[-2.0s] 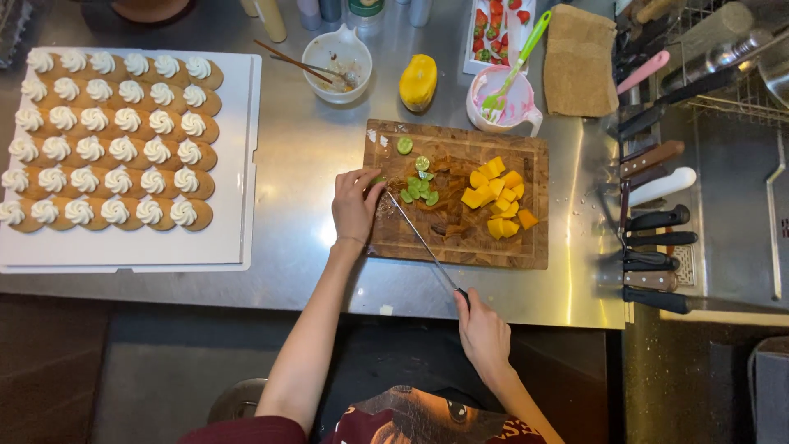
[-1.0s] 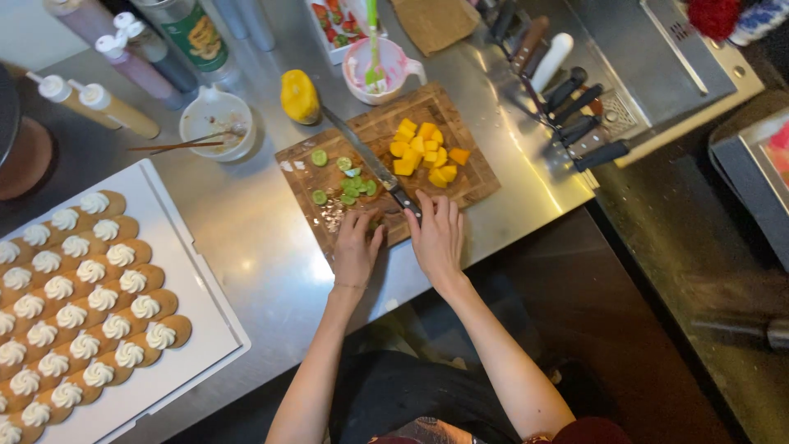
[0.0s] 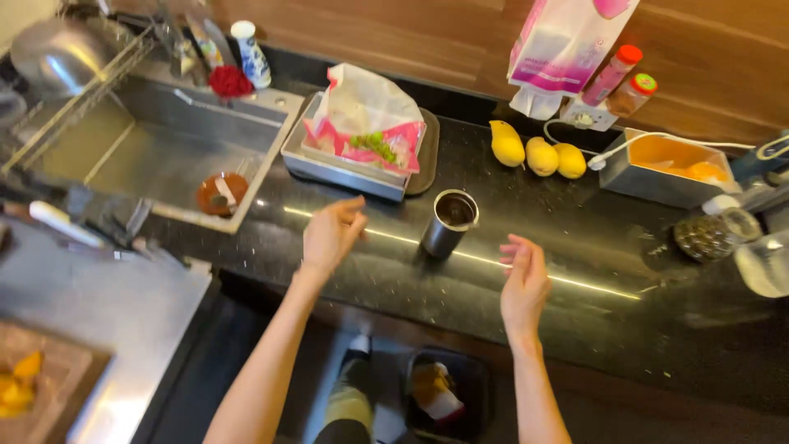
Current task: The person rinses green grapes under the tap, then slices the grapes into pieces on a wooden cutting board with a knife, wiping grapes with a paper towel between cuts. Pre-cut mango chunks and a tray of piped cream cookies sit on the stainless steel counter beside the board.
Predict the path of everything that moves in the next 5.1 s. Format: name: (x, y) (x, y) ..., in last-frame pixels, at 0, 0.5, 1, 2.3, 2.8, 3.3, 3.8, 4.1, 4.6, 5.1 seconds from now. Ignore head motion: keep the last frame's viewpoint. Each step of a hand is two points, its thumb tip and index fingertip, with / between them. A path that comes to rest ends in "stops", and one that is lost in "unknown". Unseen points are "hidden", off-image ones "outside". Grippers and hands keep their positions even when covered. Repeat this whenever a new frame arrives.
bunch of green grapes on stem: (374, 146) (374, 146) (379, 151) (373, 140) (370, 151) (372, 144) (376, 123) (381, 125) (379, 114) (379, 114)
green grape: hidden hidden hidden hidden hidden hidden (357, 141) (359, 137) (325, 107) (193, 287)
left hand: (360, 211)/(360, 210) (362, 120)/(362, 104) (378, 156)/(382, 147) (371, 149)/(384, 134) (344, 146)/(349, 135) (354, 154)/(356, 137) (361, 150)/(360, 133) (358, 139)/(361, 136) (324, 113)/(319, 96) (196, 294)/(197, 284)
right hand: (521, 248)/(509, 237) (498, 163)/(498, 157) (471, 152)/(467, 150) (482, 162)/(479, 160) (467, 146)/(464, 143) (418, 143)/(415, 141) (376, 138)/(378, 129) (365, 136)/(368, 115) (365, 114)/(355, 114) (191, 273)/(187, 271)

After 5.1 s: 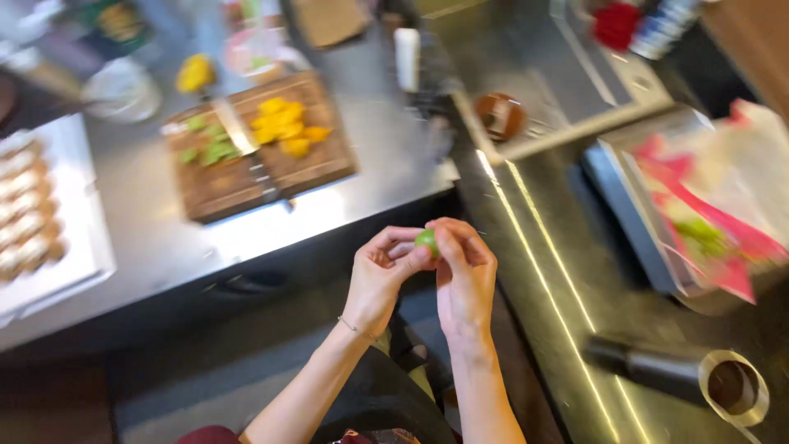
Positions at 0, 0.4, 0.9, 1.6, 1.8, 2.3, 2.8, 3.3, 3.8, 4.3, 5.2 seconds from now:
long serrated knife with black handle: (250, 154) (250, 154) (260, 163) (264, 180) (249, 197) (250, 208) (256, 207) (273, 220) (257, 212) (288, 216) (335, 177)
green grape: (427, 241) (201, 244) (157, 209) (194, 192) (192, 181) (189, 184) (188, 187) (194, 186) (192, 190) (192, 193) (195, 183)
left hand: (422, 248)/(426, 236) (178, 252)/(210, 235) (140, 203)/(159, 196) (199, 197)/(187, 184) (199, 188)/(185, 180) (200, 192)/(186, 178) (200, 196)/(184, 180) (201, 198)/(189, 186) (200, 200)/(189, 186) (200, 197)/(183, 190) (211, 176)/(202, 164)
right hand: (440, 236)/(436, 227) (299, 189)/(299, 199) (236, 198)/(239, 189) (251, 203)/(267, 206) (251, 208)/(268, 217) (249, 214)/(271, 224) (257, 215)/(279, 218) (274, 225)/(296, 235) (257, 218)/(280, 227) (287, 228)/(302, 245) (313, 210)/(310, 230)

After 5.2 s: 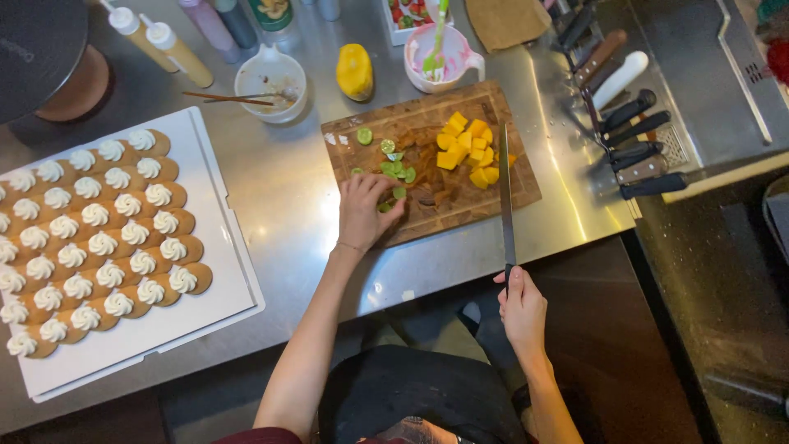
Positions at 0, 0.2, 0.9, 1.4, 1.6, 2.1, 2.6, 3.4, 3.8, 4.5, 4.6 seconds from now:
long serrated knife with black handle: (507, 210) (562, 216) outside (516, 190) (472, 159) (523, 166) outside outside outside outside outside
green grape: (386, 205) (443, 204) hidden hidden hidden hidden hidden hidden hidden hidden hidden
pile of green grape slices: (397, 170) (397, 170) (397, 170) (397, 170) (397, 170) (402, 135) hidden hidden hidden hidden hidden
left hand: (404, 201)/(397, 185) (453, 222)/(449, 203) (627, 398)/(624, 372) (370, 184)/(355, 172) (365, 160)/(353, 147) (378, 133)/(364, 124) outside outside outside outside outside
right hand: (516, 268)/(499, 281) (569, 286)/(540, 295) outside (529, 254)/(543, 239) (482, 220)/(493, 208) (522, 233)/(530, 225) outside outside outside stops

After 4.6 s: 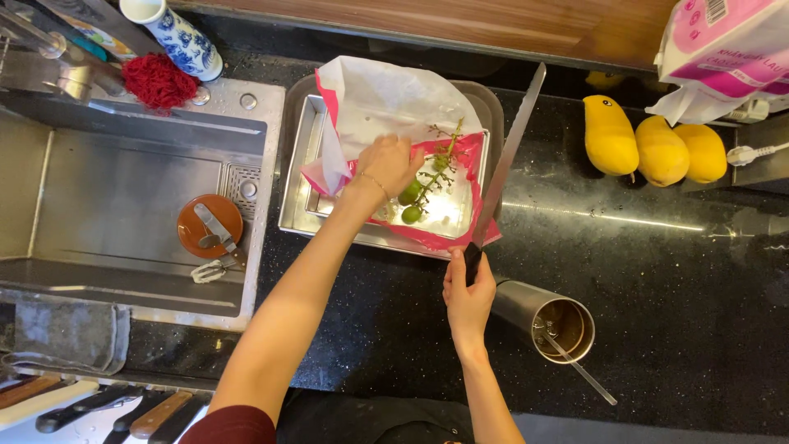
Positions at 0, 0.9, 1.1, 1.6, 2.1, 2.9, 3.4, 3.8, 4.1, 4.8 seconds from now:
long serrated knife with black handle: (504, 170) (476, 126) (472, 112) (424, 131) (364, 290) (336, 284) stops
green grape: hidden hidden (407, 195) (266, 256) (98, 293) (98, 240) (142, 228) (192, 218) (207, 214) hidden
green grape: (412, 215) (383, 214) (379, 226) (165, 412) (41, 367) (18, 260) (85, 241) (129, 231) (126, 218) hidden
left hand: (420, 162)/(408, 153) (414, 202)/(416, 206) (402, 189)/(414, 204) (248, 266)/(282, 233) (78, 302)/(92, 279) (91, 247)/(90, 234) (132, 232)/(135, 217) (180, 222)/(189, 211) (193, 214)/(193, 212) (199, 206)/(210, 204)
right hand: (456, 252)/(448, 254) (423, 187)/(440, 187) (419, 177)/(434, 179) (417, 205)/(435, 200) (404, 321)/(414, 303) (94, 109)/(97, 110) (153, 194)/(152, 186) (166, 211)/(172, 210) (182, 217)/(188, 204) (199, 177)/(196, 172)

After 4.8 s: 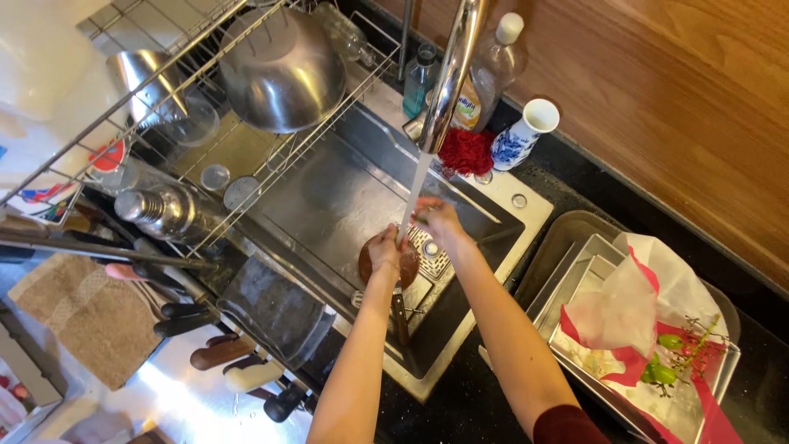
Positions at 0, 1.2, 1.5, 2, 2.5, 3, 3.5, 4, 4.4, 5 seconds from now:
green grape: hidden (630, 265) (740, 371) outside outside hidden hidden hidden hidden (297, 389)
white paper towel: hidden outside outside outside outside outside outside outside outside (267, 423)
left hand: (392, 225)/(398, 227) (676, 283)/(680, 276) outside outside outside outside outside outside outside (266, 433)/(281, 415)
right hand: (418, 208)/(416, 202) outside outside outside outside outside outside outside outside outside/(290, 436)

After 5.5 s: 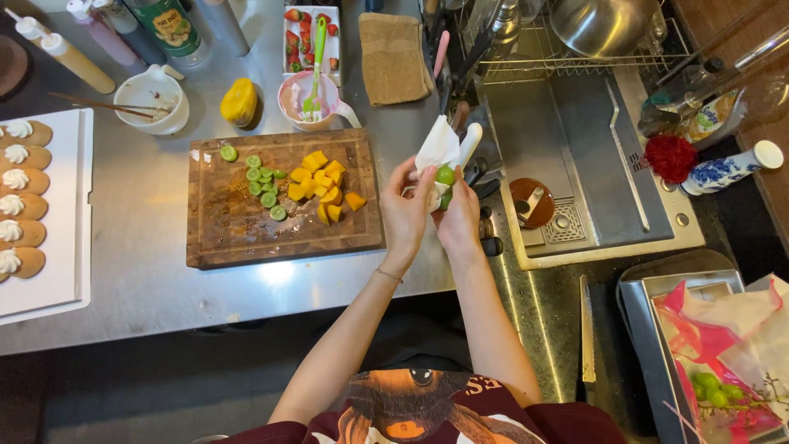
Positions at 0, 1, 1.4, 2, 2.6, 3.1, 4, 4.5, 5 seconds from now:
long serrated knife with black handle: (588, 352) (588, 352) (588, 352) (588, 352) (588, 352) (588, 352) (588, 352) (638, 405) (346, 291)
green grape: (445, 175) (299, 203) (194, 199) (225, 240) stops
green grape: (445, 199) (332, 212) (281, 218) (239, 246) outside outside outside (338, 335) (239, 253)
white paper towel: (438, 150) (335, 194) (257, 194) (224, 243) outside outside hidden hidden hidden
left hand: (427, 170)/(421, 159) (280, 206)/(270, 186) (190, 197)/(178, 184) (229, 234)/(252, 228) outside outside outside (325, 347)/(342, 319) (246, 264)/(232, 248)
right hand: (460, 169)/(441, 167) (351, 187)/(347, 186) (282, 200)/(271, 185) (223, 248)/(233, 226) outside outside outside outside (362, 318)/(359, 324)

